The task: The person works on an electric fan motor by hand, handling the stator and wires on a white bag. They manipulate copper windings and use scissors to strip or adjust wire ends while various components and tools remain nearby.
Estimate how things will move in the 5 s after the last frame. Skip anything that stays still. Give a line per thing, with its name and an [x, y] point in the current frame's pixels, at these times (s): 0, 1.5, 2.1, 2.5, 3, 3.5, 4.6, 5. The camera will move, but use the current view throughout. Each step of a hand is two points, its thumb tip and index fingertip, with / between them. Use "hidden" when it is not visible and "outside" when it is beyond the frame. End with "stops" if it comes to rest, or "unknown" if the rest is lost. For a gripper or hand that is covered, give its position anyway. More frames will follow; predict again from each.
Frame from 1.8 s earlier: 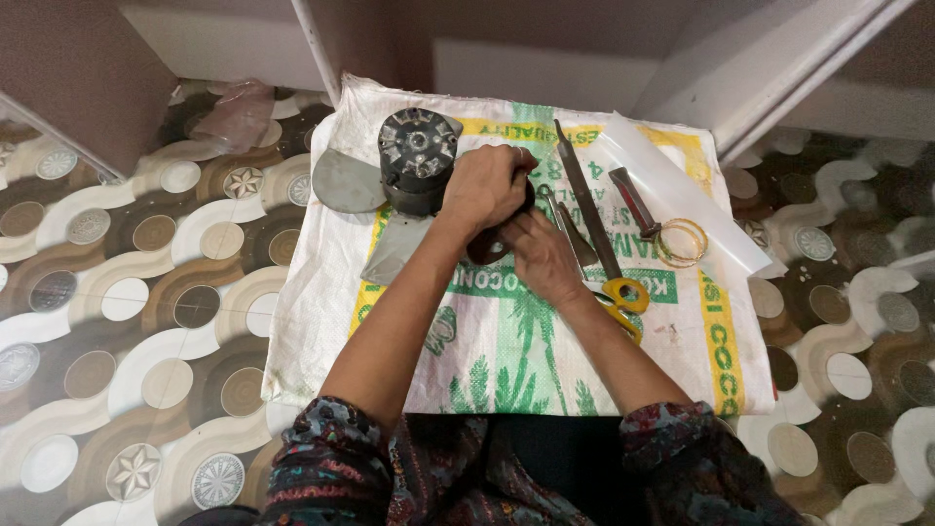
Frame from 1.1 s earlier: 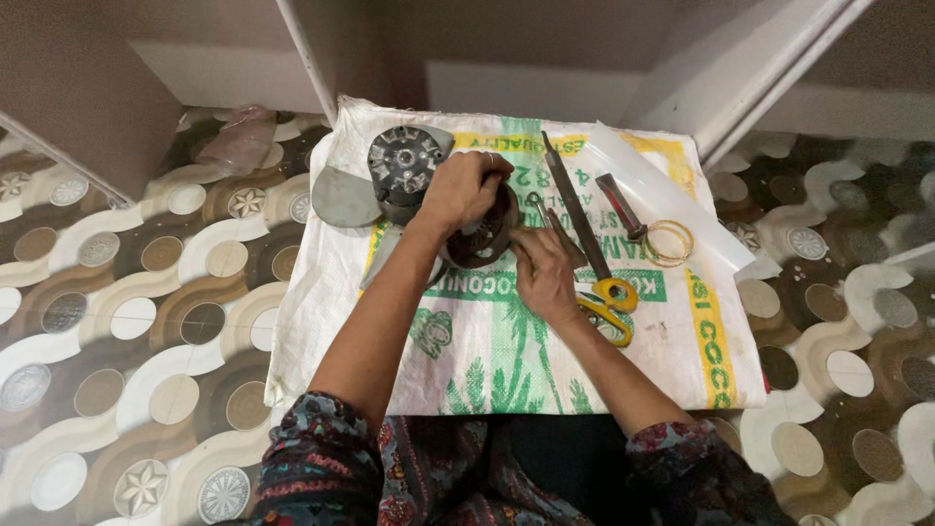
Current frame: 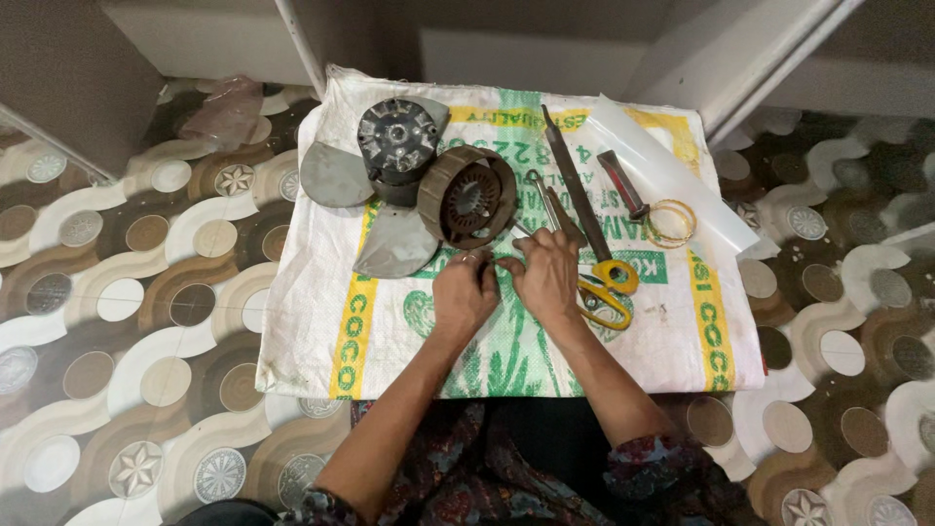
small white insulation strip: [491, 260] [501, 260] [505, 260] [504, 263] [507, 264] [505, 267] [512, 254] [509, 259]
left hand: [488, 268]/[489, 253] [493, 249]/[503, 251] [498, 256]/[503, 256] [496, 263]/[501, 261] [505, 261]/[507, 260] stops
right hand: [509, 259]/[520, 245] [512, 262]/[510, 262] [511, 260]/[508, 258] [512, 265]/[506, 262] [514, 264]/[512, 262] [510, 266]/[508, 265] [516, 258]/[515, 252] [513, 268]/[513, 261]

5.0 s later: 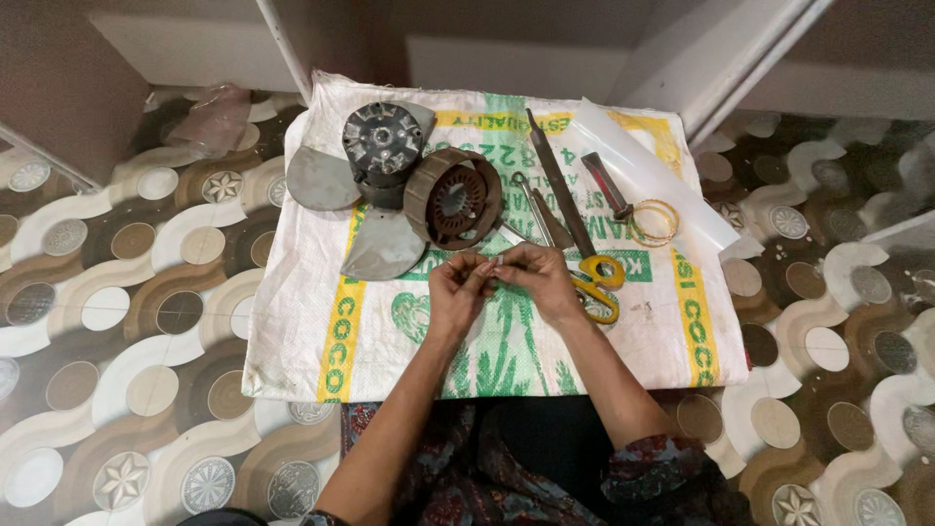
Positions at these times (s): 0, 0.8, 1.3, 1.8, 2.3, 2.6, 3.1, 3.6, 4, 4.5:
small white insulation strip: [495, 263] [490, 286] [487, 286] [487, 277] [486, 277] [483, 277] [502, 262] stops
right hand: [499, 271]/[500, 265] [502, 276]/[497, 277] [497, 281]/[497, 281] [492, 281]/[490, 282] [487, 282]/[489, 281] [489, 282]/[487, 284] [509, 266]/[507, 269] [508, 264]/[507, 260] [507, 270]/[500, 266] [504, 276]/[500, 268]

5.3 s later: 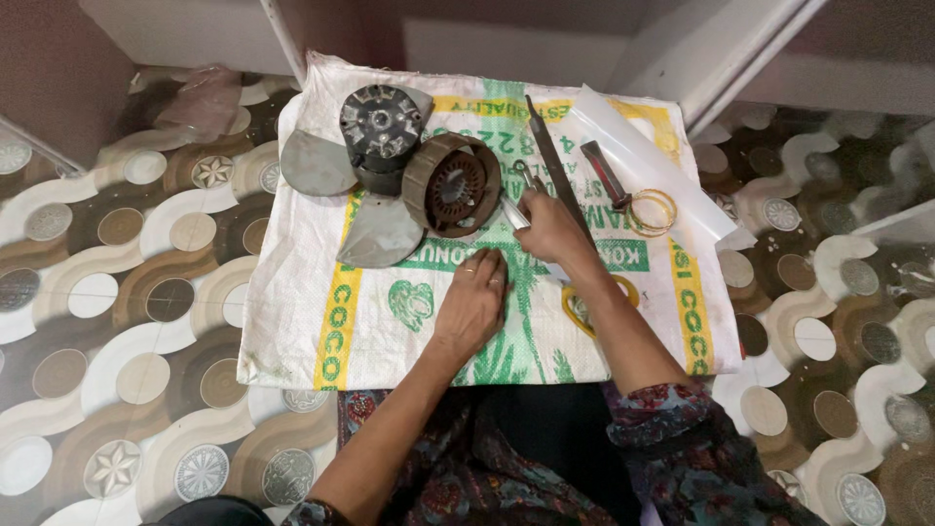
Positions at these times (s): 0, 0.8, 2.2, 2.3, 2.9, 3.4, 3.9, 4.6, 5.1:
yellow-handled scissors: [567, 272] [604, 272] [597, 265] [598, 262] [602, 267] [606, 260] [605, 262] stops
left hand: [507, 287]/[502, 261] [499, 287]/[501, 255] [503, 287]/[495, 257] [503, 287]/[496, 257] [507, 284]/[496, 257] [488, 267]/[490, 261] [484, 273]/[497, 246] [486, 278]/[502, 250] [485, 281]/[501, 252]
right hand: [517, 233]/[522, 211] [532, 258]/[544, 255] [547, 249]/[539, 260] [527, 249]/[538, 256] [525, 257]/[540, 258] [527, 258]/[533, 257] [530, 257]/[534, 257] [542, 260]/[533, 261] [545, 264]/[537, 268]

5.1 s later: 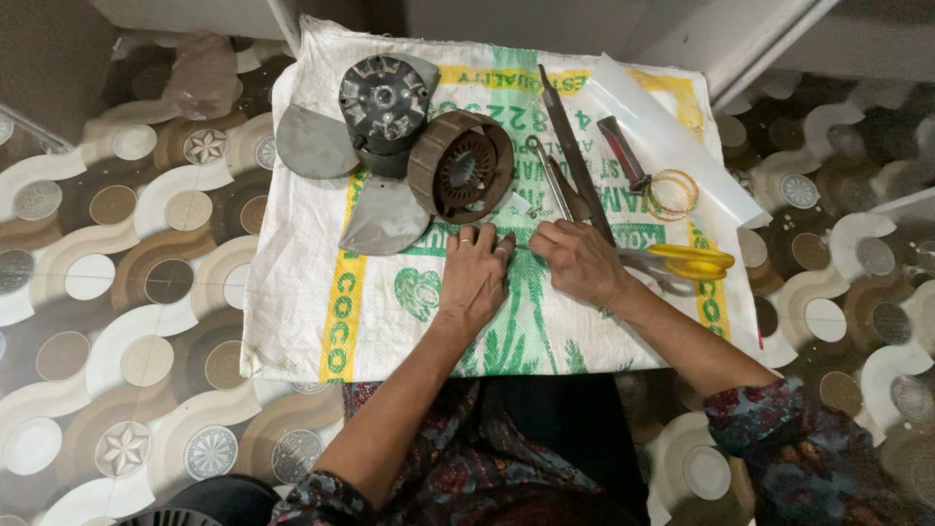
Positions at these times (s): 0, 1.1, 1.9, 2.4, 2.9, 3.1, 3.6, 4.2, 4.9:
small white insulation strip: [503, 241] [501, 240] [493, 228] [487, 225] [506, 229] [510, 222] [512, 231] stops
left hand: [493, 267]/[510, 236] [493, 264]/[511, 233] [485, 258]/[494, 220] [488, 240]/[487, 217] [503, 227]/[504, 230] [503, 217]/[506, 223] [506, 226]/[513, 229] [510, 229]/[514, 230] [514, 229]/[512, 235]
right hand: [556, 249]/[548, 253] [554, 248]/[544, 249] [546, 206]/[548, 203] [512, 247]/[517, 232] [514, 228]/[511, 228] [517, 223]/[516, 223] [519, 227]/[516, 227] stops

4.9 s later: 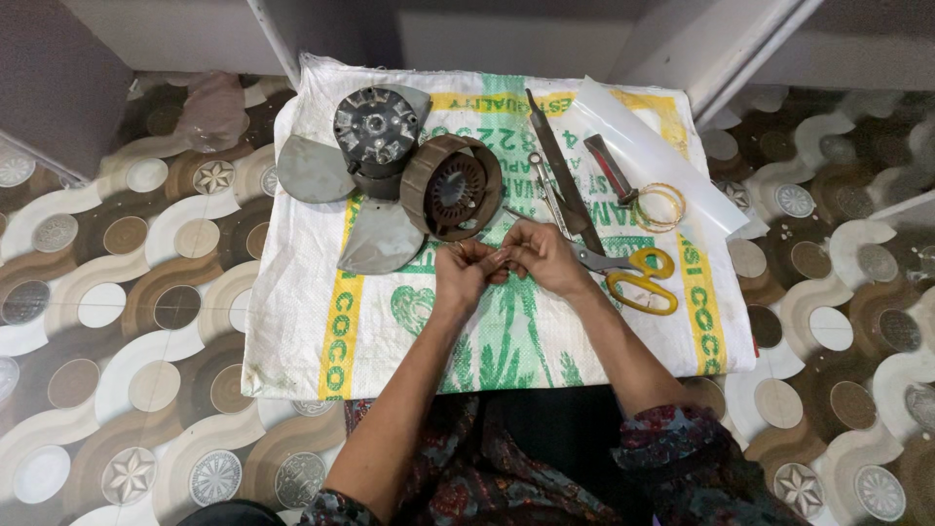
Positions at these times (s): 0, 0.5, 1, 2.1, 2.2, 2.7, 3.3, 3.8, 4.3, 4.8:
small white insulation strip: [503, 253] [505, 255] [502, 257] [508, 249] [512, 237] [511, 235] [508, 245] [508, 245] [512, 246] [515, 261]
left hand: [504, 251]/[502, 256] [505, 257]/[501, 260] [507, 258]/[502, 259] [509, 263]/[503, 252] [506, 249]/[504, 239] [504, 230]/[504, 234] [507, 233]/[505, 239] [510, 233]/[497, 241] [506, 239]/[497, 238] [512, 254]/[504, 260]
right hand: [505, 251]/[505, 253] [512, 254]/[507, 253] [508, 254]/[506, 255] [508, 238]/[509, 240] [516, 225]/[514, 230] [518, 225]/[515, 227] [520, 245]/[516, 243] [513, 246]/[515, 246] [514, 252]/[516, 250] [518, 267]/[519, 267]

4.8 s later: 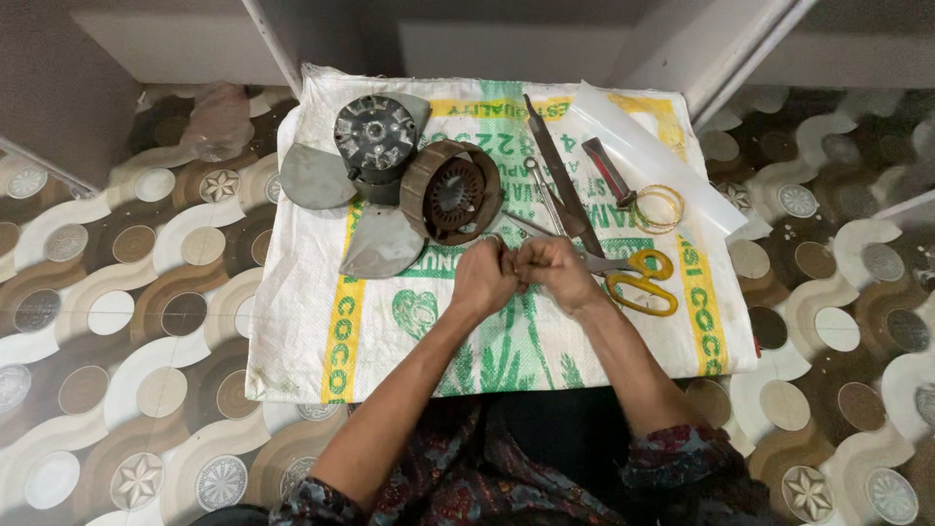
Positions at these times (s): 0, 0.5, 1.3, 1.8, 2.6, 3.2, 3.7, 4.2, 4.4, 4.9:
yellow-handled scissors: [595, 263] [595, 263] [602, 267] [593, 252] [590, 253] [595, 251] [592, 235] [592, 234] [590, 236] [598, 243]
small white insulation strip: [513, 264] [498, 255] stops
left hand: [510, 257]/[502, 263] [505, 300]/[497, 262] [513, 288]/[497, 258] [514, 287]/[500, 255] [517, 289]/[501, 266] [523, 288]/[502, 253] stops
right hand: [516, 270]/[517, 270] [504, 253]/[511, 262] [548, 244]/[531, 251] [538, 249]/[530, 251] [538, 254]/[522, 247] [535, 242]/[532, 243] [530, 242]/[528, 240] [538, 247]/[529, 244] [542, 250]/[523, 241] [538, 243]/[527, 240]

